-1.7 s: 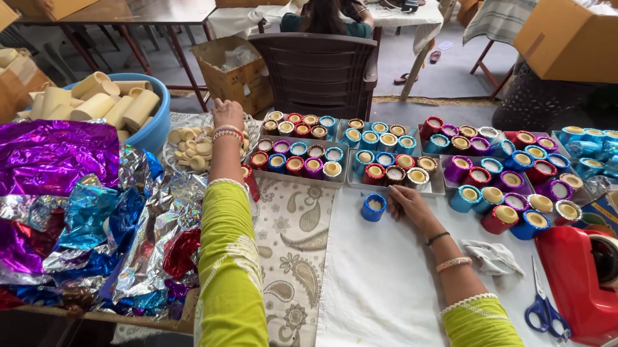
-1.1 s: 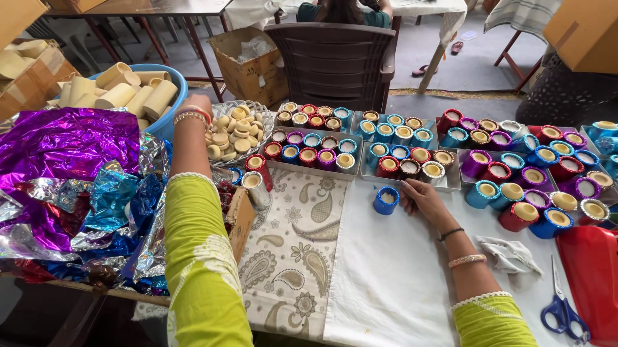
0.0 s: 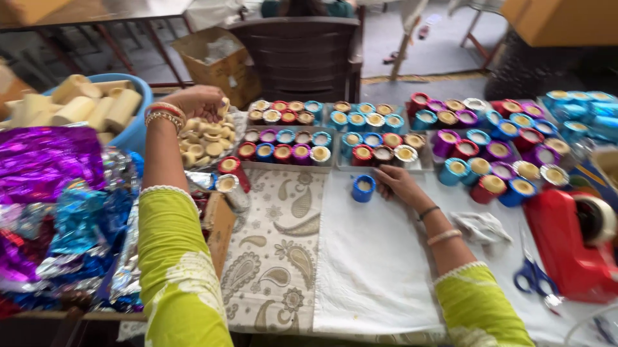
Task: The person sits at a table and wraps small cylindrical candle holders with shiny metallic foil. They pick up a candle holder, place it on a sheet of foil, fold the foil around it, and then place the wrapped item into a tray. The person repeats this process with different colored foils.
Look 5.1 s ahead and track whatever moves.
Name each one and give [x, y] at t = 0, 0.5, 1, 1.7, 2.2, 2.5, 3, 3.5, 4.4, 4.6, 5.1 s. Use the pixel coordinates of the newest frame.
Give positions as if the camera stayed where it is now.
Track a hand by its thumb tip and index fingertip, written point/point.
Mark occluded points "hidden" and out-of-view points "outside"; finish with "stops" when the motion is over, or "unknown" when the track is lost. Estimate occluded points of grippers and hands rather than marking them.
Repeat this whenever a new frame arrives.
blue foil-wrapped candle holder: [363, 189] [363, 189] [363, 189] [363, 190] [363, 190] [364, 188] [364, 187] [365, 185] [365, 161] [396, 164] [438, 157]
small round wooden insert: [224, 106] [363, 159] [365, 181] [365, 184] [366, 186] [364, 183] [365, 184] [367, 183] [361, 157] [392, 160] [434, 154]
left hand: [222, 102]/[224, 109] [363, 168]/[361, 153] [361, 191]/[362, 176] [359, 189]/[360, 184] [359, 189]/[361, 189] [355, 181]/[360, 179] [355, 192]/[367, 172] [363, 202]/[371, 169] [366, 181]/[367, 139] [393, 182]/[401, 141] [432, 177]/[445, 136]
right hand: [378, 170]/[378, 183] [375, 173]/[378, 184] [374, 173]/[376, 184] [368, 184]/[371, 177] [371, 175]/[370, 176] [375, 172]/[373, 172] [374, 179]/[371, 177] [380, 192]/[376, 181] [366, 226]/[370, 226] [363, 232]/[362, 231] [368, 232]/[366, 231]

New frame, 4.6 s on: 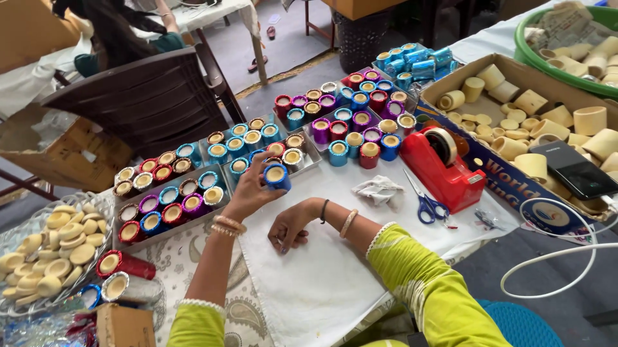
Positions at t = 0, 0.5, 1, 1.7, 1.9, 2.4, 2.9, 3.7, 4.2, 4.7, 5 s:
blue foil-wrapped candle holder: [277, 178] [310, 155] [273, 171] [252, 182] [236, 181] [174, 179] [211, 185] [228, 190] stops
small round wooden insert: [275, 174] [309, 151] [271, 169] [249, 179] [233, 177] [170, 176] [208, 182] [226, 186] stops
left hand: [286, 193]/[274, 153] [318, 171]/[310, 131] [286, 186]/[269, 150] [269, 195]/[245, 156] [255, 192]/[228, 155] [196, 189]/[161, 155] [226, 195]/[204, 160] [243, 204]/[222, 164] [232, 200]/[210, 159] [222, 183]/[214, 166] [281, 213]/[278, 211]
right hand: [283, 253]/[283, 252] [287, 251]/[286, 250] [286, 244]/[285, 244] [280, 252]/[279, 250] [282, 255]/[281, 254] [274, 253]/[274, 254] [272, 253]/[271, 254] [274, 255]/[273, 255] [276, 253]/[274, 254] [277, 253]/[275, 254] [288, 232]/[290, 231]

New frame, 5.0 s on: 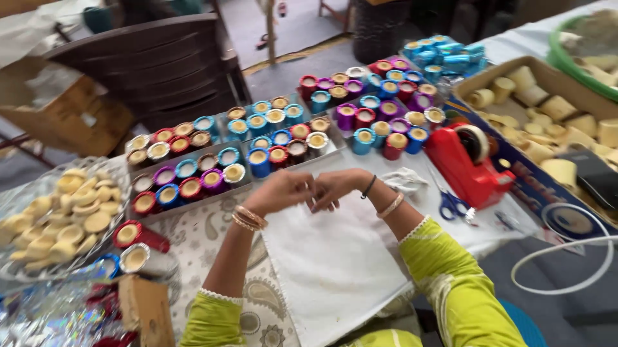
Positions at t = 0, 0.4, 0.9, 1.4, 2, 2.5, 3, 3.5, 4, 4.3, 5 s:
bare wooden candle holder: hidden hidden hidden hidden [520, 95] [354, 158] [325, 186] [320, 187] [322, 187] [320, 188] [320, 182]
white wiping rag: [404, 180] [404, 180] [404, 180] [404, 180] [404, 180] [404, 180] [390, 178] [321, 179] [325, 179] [328, 193] [357, 182]
left hand: [311, 189]/[308, 188] [330, 214]/[331, 216] [331, 214]/[331, 215] [327, 213]/[328, 214] [329, 210]/[330, 211] [336, 202]/[337, 178] [337, 200]/[330, 179] [334, 197]/[326, 174] [334, 197]/[327, 175] [329, 204]/[325, 181] [327, 194]/[320, 173]
right hand: [314, 209]/[314, 209] [359, 156]/[362, 150] [524, 130]/[530, 126] [519, 149]/[519, 136] [518, 97]/[532, 86] [358, 146]/[351, 145] [389, 185]/[389, 161] [327, 186]/[321, 171] [330, 186]/[325, 169] [334, 197]/[326, 184] [349, 167]/[343, 165]

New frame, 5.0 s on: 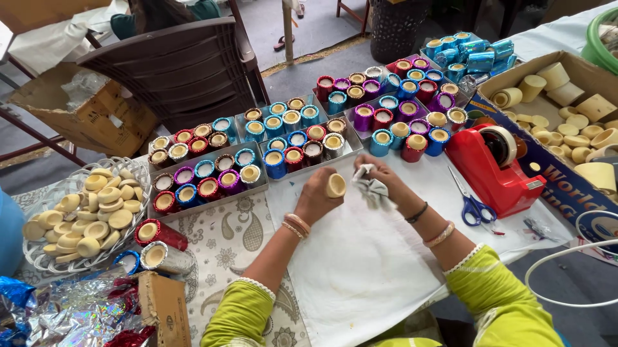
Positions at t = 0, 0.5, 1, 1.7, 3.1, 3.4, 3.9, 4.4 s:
bare wooden candle holder: [335, 185] [330, 184] [340, 188] [353, 193] [332, 181] [327, 180] [322, 184] [322, 184]
white wiping rag: [372, 186] [336, 202] [331, 200] [355, 167] [368, 174] [352, 194] stops
left hand: [342, 197]/[335, 176] [342, 198]/[335, 174] [330, 173]/[341, 163] [356, 208]/[357, 173] [342, 195]/[330, 156] [336, 195]/[328, 161] [328, 167]/[322, 164] [242, 153]/[240, 147]
right hand: [365, 171]/[359, 168] [340, 201]/[336, 185] [342, 202]/[324, 179] [358, 175]/[348, 175] [370, 170]/[361, 155] [353, 206]/[343, 178] [349, 173]/[344, 167] [353, 162]/[350, 159]

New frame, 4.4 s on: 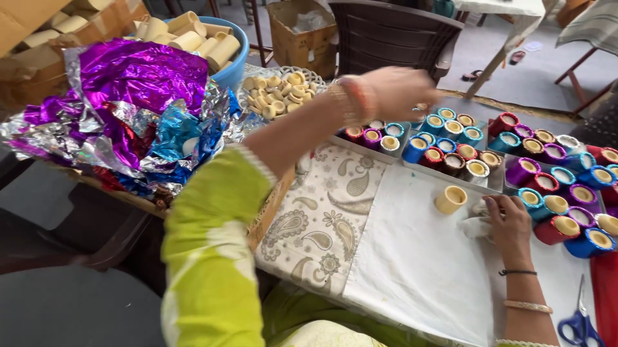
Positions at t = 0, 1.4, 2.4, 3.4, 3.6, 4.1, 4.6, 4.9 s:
silver foil sheet with blue back: hidden [214, 157] [186, 90] [207, 86] [232, 94] [247, 95] [378, 196] [384, 208]
purple foil piece: hidden [193, 177] [193, 177] [193, 177] [193, 177] [193, 177] [193, 177] [224, 140]
left hand: [423, 115]/[424, 111] [192, 103]/[195, 100] [146, 20]/[149, 14] [117, 5]/outside [147, 5]/[157, 9] [257, 65]/[254, 29] [217, 155]/[209, 153] [233, 178]/[221, 150]
right hand: [489, 199]/[486, 196] [256, 187]/[252, 174] [260, 180]/[267, 179] [251, 191]/[257, 189] [253, 192]/[259, 183] [381, 154]/[372, 149] [460, 191]/[463, 179] [455, 205]/[465, 197]

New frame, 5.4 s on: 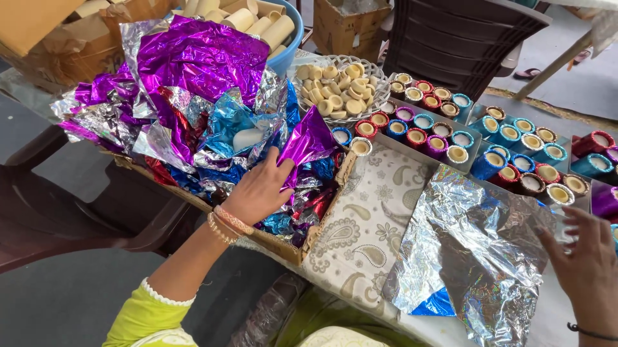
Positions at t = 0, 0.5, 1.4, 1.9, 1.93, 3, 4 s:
purple foil piece: [307, 147] [313, 159] [299, 154] [298, 150] [298, 150] [304, 148] [302, 140]
red foil piece: [317, 204] [317, 204] [317, 204] [317, 204] [317, 204] [317, 204] [336, 162]
left hand: [291, 193]/[288, 164] [300, 182]/[305, 175] [280, 181]/[284, 172] [286, 235]/[288, 210] [286, 235]/[291, 211] [293, 174]/[292, 160] [286, 210]/[296, 202]
right hand: [533, 235]/[567, 218] [354, 210]/[341, 173] [321, 203]/[327, 193] [318, 207]/[323, 202] [317, 200]/[324, 195] [326, 158]/[325, 145] [335, 162]/[340, 149]

